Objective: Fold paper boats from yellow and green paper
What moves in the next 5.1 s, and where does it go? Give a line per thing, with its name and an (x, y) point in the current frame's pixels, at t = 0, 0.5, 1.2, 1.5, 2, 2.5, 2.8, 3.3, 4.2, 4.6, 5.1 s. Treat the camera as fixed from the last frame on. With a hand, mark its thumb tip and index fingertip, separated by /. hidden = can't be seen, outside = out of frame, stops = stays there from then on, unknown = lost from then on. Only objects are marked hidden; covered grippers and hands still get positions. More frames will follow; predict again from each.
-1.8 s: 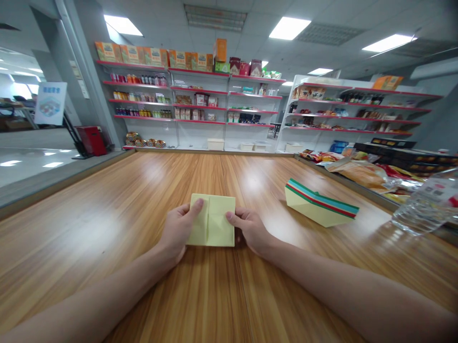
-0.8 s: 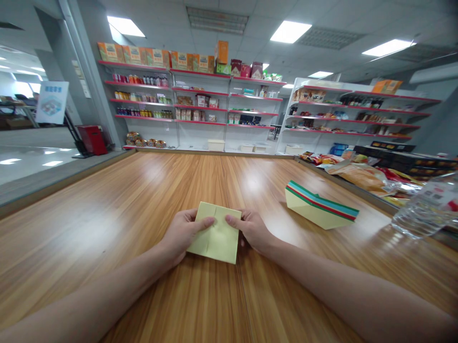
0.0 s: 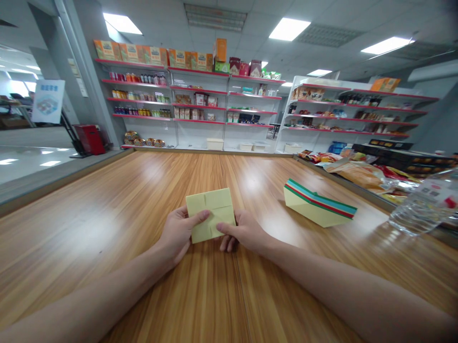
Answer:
folded yellow paper: (211, 214) (212, 217) (218, 212) (222, 208) (225, 224) (212, 208) (213, 209) (215, 211) (212, 207) (213, 221) (217, 228)
left hand: (212, 212)/(210, 207) (212, 212)/(211, 206) (210, 209)/(215, 212) (209, 210)/(213, 210) (221, 233)/(226, 237) (217, 220)/(221, 216) (219, 222)/(222, 218) (219, 223)/(223, 220) (200, 203)/(203, 208) (203, 204)/(206, 202) (212, 215)/(216, 209)
right hand: (216, 226)/(216, 226) (223, 216)/(224, 228) (223, 216)/(220, 218) (228, 210)/(223, 210) (227, 215)/(220, 211) (230, 210)/(224, 215) (228, 212)/(225, 218) (227, 214)/(225, 221) (230, 208)/(224, 209) (229, 208)/(225, 212) (229, 211)/(222, 214)

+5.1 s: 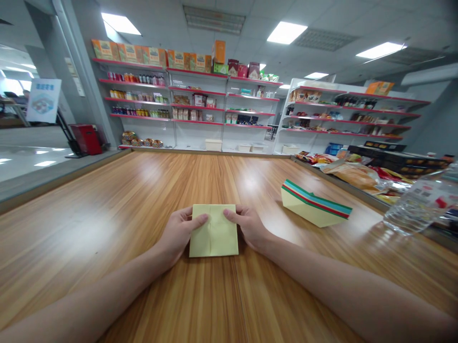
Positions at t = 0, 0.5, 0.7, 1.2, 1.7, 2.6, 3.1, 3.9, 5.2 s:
folded yellow paper: (214, 230) (213, 230) (212, 233) (208, 218) (213, 224) (213, 231) (215, 235) (211, 229) (211, 231)
left hand: (210, 216)/(214, 210) (210, 213)/(214, 211) (208, 210)/(212, 212) (199, 206)/(202, 203) (203, 208)/(208, 207) (201, 204)/(211, 212) (202, 206)/(208, 217) (202, 205)/(210, 210) (196, 206)/(203, 210)

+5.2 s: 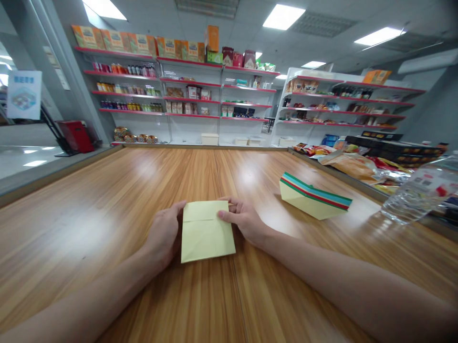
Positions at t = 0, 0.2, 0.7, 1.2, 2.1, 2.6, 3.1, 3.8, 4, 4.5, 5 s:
folded yellow paper: (208, 230) (214, 204) (197, 212) (203, 227) (213, 228) (210, 228) (207, 231) (209, 229) (208, 230) (209, 233) (209, 235)
left hand: (191, 204)/(199, 208) (196, 200)/(206, 199) (192, 204)/(196, 200) (205, 214)/(208, 215) (215, 226)/(218, 229) (211, 219)/(213, 220) (205, 208)/(206, 221) (210, 220)/(216, 221) (211, 220)/(215, 224) (211, 221)/(214, 224) (208, 219)/(216, 216)
right hand: (220, 213)/(219, 207) (226, 201)/(230, 202) (212, 235)/(207, 206) (213, 244)/(203, 232) (212, 228)/(210, 228) (215, 218)/(216, 220) (219, 208)/(219, 221) (219, 217)/(218, 211) (220, 216)/(224, 224) (220, 216)/(217, 206) (223, 210)/(218, 212)

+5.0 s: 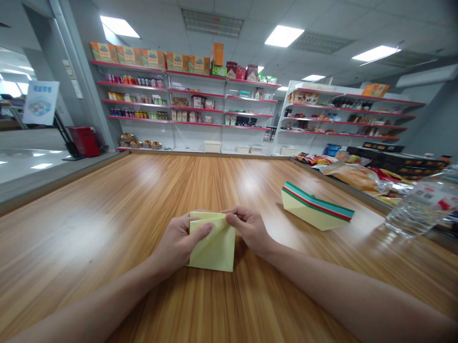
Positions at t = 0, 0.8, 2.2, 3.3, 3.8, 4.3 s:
folded yellow paper: (212, 241) (212, 244) (217, 245) (216, 242) (216, 243) (207, 220)
left hand: (212, 225)/(219, 222) (212, 222)/(218, 221) (213, 222)/(220, 232) (213, 222)/(219, 228) (214, 223)/(215, 236) (202, 207)/(206, 210)
right hand: (226, 217)/(221, 218) (231, 212)/(234, 230) (230, 212)/(232, 230) (232, 213)/(232, 223) (230, 211)/(229, 221) (235, 210)/(221, 224)

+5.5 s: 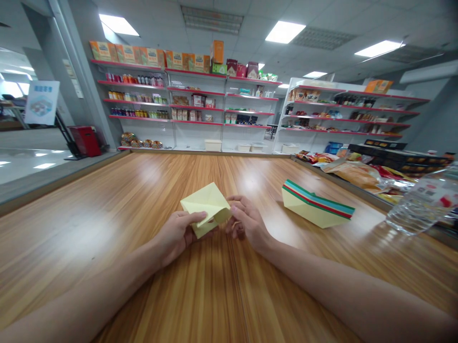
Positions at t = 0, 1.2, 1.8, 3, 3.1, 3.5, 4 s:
folded yellow paper: (206, 209) (209, 211) (204, 207) (214, 218) (214, 218) (213, 217) (211, 212)
left hand: (209, 215)/(216, 213) (211, 218)/(218, 211) (210, 215)/(215, 211) (216, 229)/(226, 230) (216, 228)/(226, 229) (214, 229)/(223, 229) (212, 227)/(220, 227)
right hand: (230, 210)/(224, 207) (225, 214)/(218, 208) (225, 219)/(221, 217) (227, 230)/(233, 241) (228, 227)/(235, 242) (231, 227)/(245, 239) (229, 227)/(245, 237)

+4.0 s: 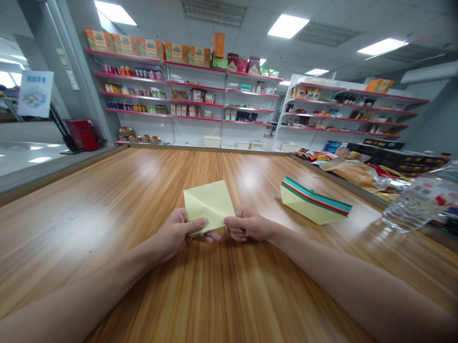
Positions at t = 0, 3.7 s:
right hand: (227, 222)/(244, 232) (231, 199)/(244, 216)

